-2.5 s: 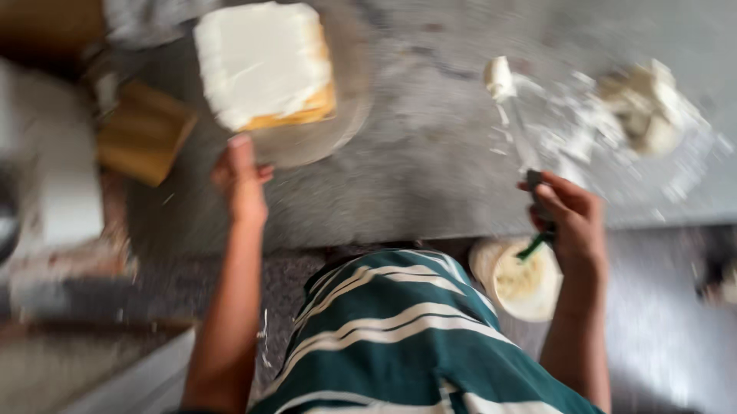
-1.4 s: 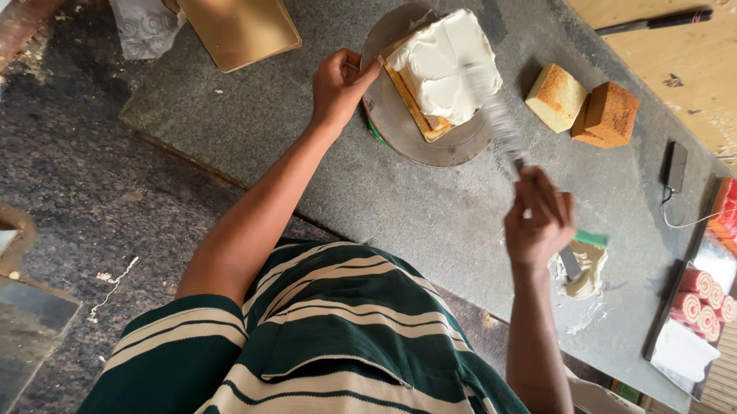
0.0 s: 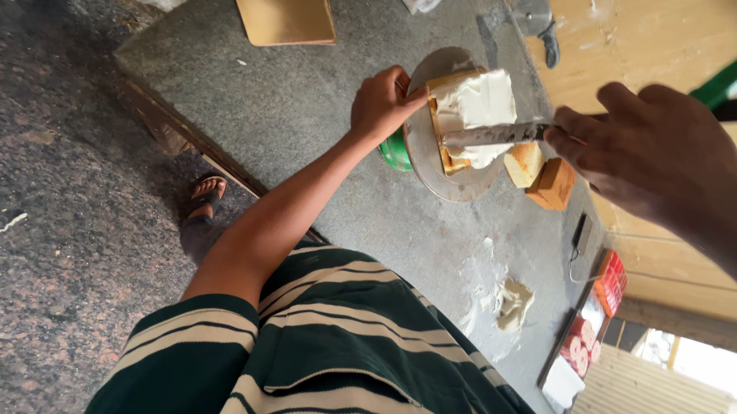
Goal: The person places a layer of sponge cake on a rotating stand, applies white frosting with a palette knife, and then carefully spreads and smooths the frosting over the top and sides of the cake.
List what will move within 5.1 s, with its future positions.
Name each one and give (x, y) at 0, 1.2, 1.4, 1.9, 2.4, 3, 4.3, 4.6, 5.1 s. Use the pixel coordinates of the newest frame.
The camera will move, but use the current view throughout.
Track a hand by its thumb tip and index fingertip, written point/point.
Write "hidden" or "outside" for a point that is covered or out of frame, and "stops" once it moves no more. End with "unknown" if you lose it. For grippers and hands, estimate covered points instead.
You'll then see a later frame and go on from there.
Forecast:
palette knife with green handle: (536, 132) (550, 149) (552, 148) (548, 72) (528, 119) (543, 153) (552, 171) (561, 133) (545, 256)
square white-frosted cake on gold board: (472, 117) (479, 113) (475, 110) (473, 119) (470, 114) (468, 112) (484, 131) (479, 135) (459, 139)
round metal cake turntable: (454, 125) (460, 119) (456, 117) (455, 117) (451, 121) (450, 119) (466, 134) (462, 135) (447, 142)
left hand: (428, 91)/(406, 94) (430, 92)/(409, 99) (424, 89)/(405, 96) (421, 89)/(402, 94) (420, 90)/(400, 97) (419, 80)/(394, 84) (428, 117)/(406, 112) (426, 109)/(402, 109) (416, 95)/(381, 100)
right hand: (594, 155)/(560, 129) (614, 182)/(573, 146) (611, 161)/(580, 143) (601, 121)/(585, 77) (597, 159)/(561, 107) (605, 180)/(574, 144) (611, 196)/(584, 160) (610, 154)/(588, 130) (530, 294)/(543, 282)

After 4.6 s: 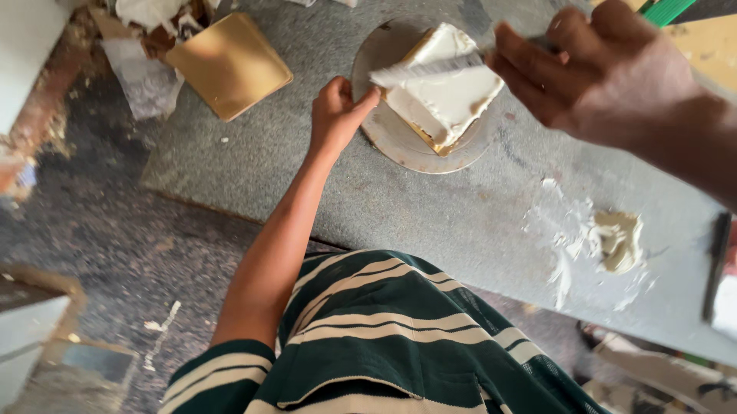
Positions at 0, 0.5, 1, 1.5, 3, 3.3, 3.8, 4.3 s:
palette knife with green handle: (472, 61) (590, 177) (523, 293) (566, 275) (531, 205) (529, 139) (416, 103) (459, 117)
square white-frosted cake on gold board: (442, 87) (431, 99) (399, 116) (373, 102) (405, 115) (405, 104) (423, 105) (429, 113)
round metal cake turntable: (425, 97) (420, 108) (395, 130) (369, 117) (390, 128) (388, 116) (401, 111) (410, 118)
left hand: (376, 91)/(358, 100) (362, 82)/(337, 102) (356, 119)/(336, 114) (327, 122)/(291, 116) (337, 133)/(334, 143) (337, 106)/(323, 126) (361, 98)/(343, 107) (372, 102)/(353, 108)
right hand: (538, 55)/(495, 45) (588, 224)/(597, 206) (509, 320)/(520, 310) (564, 294)/(570, 284) (543, 245)/(548, 233) (601, 162)/(577, 155) (485, 100)/(433, 85) (533, 141)/(493, 107)

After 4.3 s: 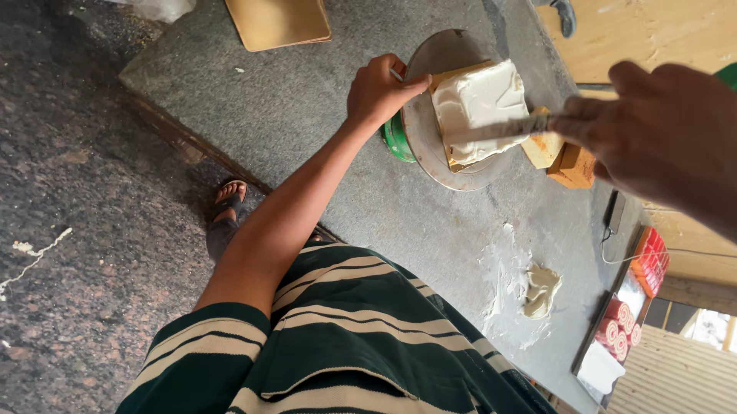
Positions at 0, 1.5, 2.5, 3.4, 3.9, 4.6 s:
palette knife with green handle: (532, 125) (547, 140) (557, 148) (593, 293) (520, 336) (588, 233)
square white-frosted cake on gold board: (479, 113) (480, 109) (494, 130) (460, 135) (430, 123) (487, 137)
round metal cake turntable: (458, 112) (460, 111) (480, 127) (456, 135) (434, 124) (474, 137)
left hand: (428, 82)/(401, 81) (428, 76)/(398, 76) (433, 148)/(418, 146) (414, 123)/(384, 119) (393, 132)/(370, 114) (422, 158)/(406, 161)
right hand: (601, 169)/(568, 126) (615, 164)/(584, 142) (615, 177)/(605, 143) (578, 311)/(599, 302) (508, 353)/(517, 346) (629, 273)/(625, 262)

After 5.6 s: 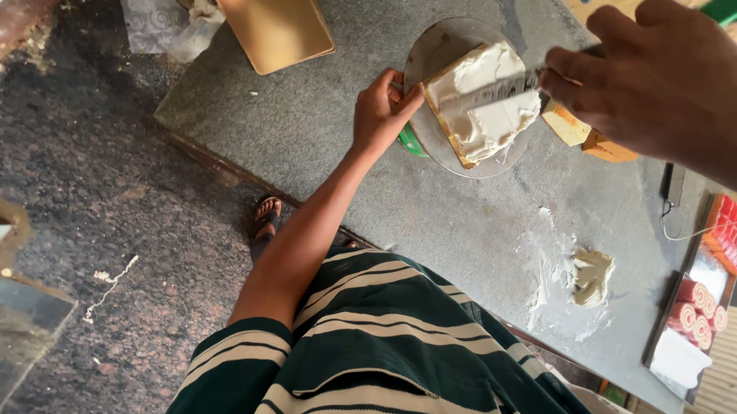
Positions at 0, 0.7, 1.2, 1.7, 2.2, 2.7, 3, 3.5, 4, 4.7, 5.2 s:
palette knife with green handle: (524, 83) (542, 129) (524, 77) (537, 133) (530, 128) (633, 209) (536, 302) (494, 315) (491, 286) (561, 246) (512, 182)
square white-frosted cake on gold board: (483, 103) (484, 98) (482, 99) (481, 98) (469, 102) (465, 106) (441, 103) (426, 103) (420, 94) (451, 98) (467, 103)
round metal cake turntable: (468, 99) (474, 97) (473, 96) (470, 95) (463, 103) (462, 104) (440, 105) (428, 106) (421, 98) (445, 100) (459, 103)
left hand: (423, 88)/(410, 88) (424, 78)/(414, 77) (421, 76)/(411, 77) (421, 66)/(408, 69) (427, 50)/(408, 49) (409, 59)/(397, 65) (384, 77)/(385, 80) (382, 92)/(385, 81) (370, 102)/(352, 84) (405, 130)/(397, 137) (415, 134)/(410, 134)
right hand: (606, 101)/(552, 63) (622, 157)/(583, 127) (607, 93)/(565, 62) (612, 152)/(589, 129) (611, 140)/(598, 121) (656, 225)/(651, 208) (528, 322)/(532, 306) (474, 332)/(491, 326) (480, 307)/(491, 297) (532, 279)/(547, 267) (523, 226)/(523, 206)

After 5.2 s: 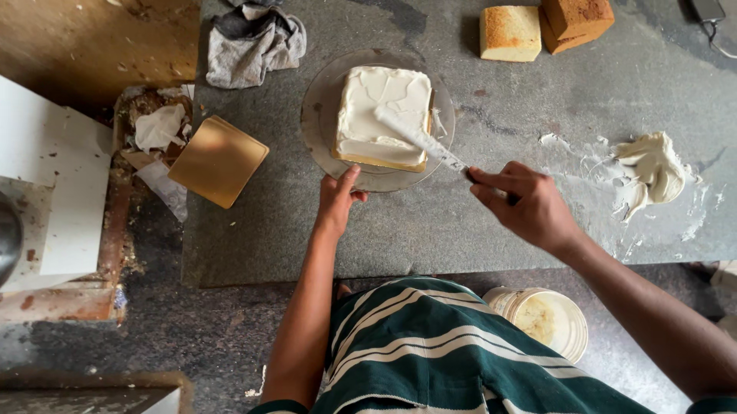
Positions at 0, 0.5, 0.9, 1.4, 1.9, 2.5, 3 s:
palette knife with green handle: (449, 159) (478, 132) (485, 104) (431, 141) (424, 151) (476, 95) (443, 96)
left hand: (355, 169)/(361, 166) (376, 174)/(382, 177) (364, 166)/(360, 169) (335, 164)/(331, 165) (313, 154)/(319, 161) (372, 174)/(368, 176) (380, 166)/(367, 167)
right hand: (482, 190)/(474, 172) (503, 171)/(497, 155) (498, 143)/(498, 127) (462, 167)/(455, 156) (460, 182)/(452, 164) (491, 127)/(492, 111) (472, 121)/(469, 115)

